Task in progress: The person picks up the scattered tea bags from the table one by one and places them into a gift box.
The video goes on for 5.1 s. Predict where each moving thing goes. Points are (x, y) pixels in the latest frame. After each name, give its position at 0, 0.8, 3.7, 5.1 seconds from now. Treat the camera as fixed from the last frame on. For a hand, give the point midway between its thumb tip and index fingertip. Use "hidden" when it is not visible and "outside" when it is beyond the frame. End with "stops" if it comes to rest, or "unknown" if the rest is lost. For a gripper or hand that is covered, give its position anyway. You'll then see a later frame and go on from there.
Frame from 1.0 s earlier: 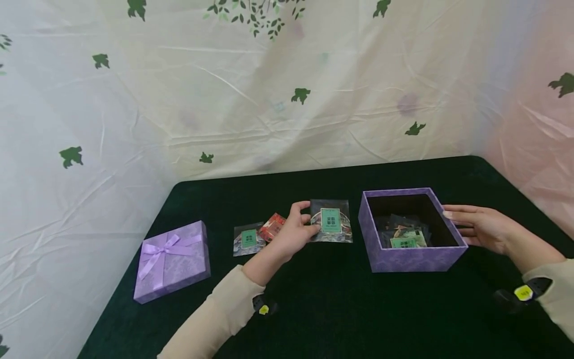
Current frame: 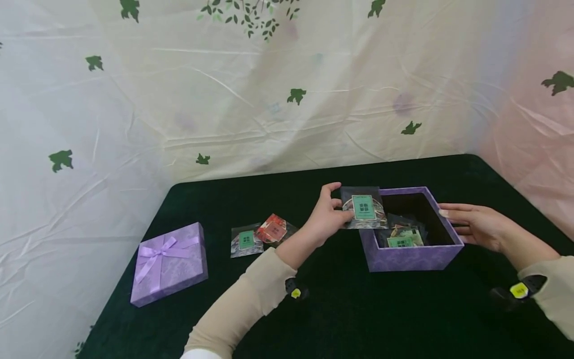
clear tea bag with green label: (363, 207) (388, 214) (397, 234) (397, 234)
left hand: (348, 197) (375, 201) (298, 204) (274, 224)

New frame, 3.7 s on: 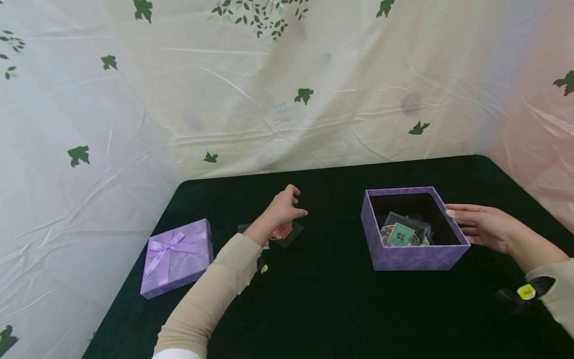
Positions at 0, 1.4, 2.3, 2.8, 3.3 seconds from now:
left hand: (304, 202) (281, 222) (278, 221) (277, 226) (284, 223)

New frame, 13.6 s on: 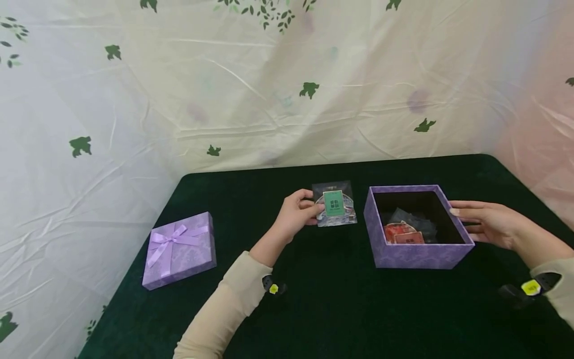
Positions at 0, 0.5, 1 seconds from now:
clear tea bag with green label: (335, 203) (353, 192) hidden
left hand: (323, 202) (342, 193) unknown

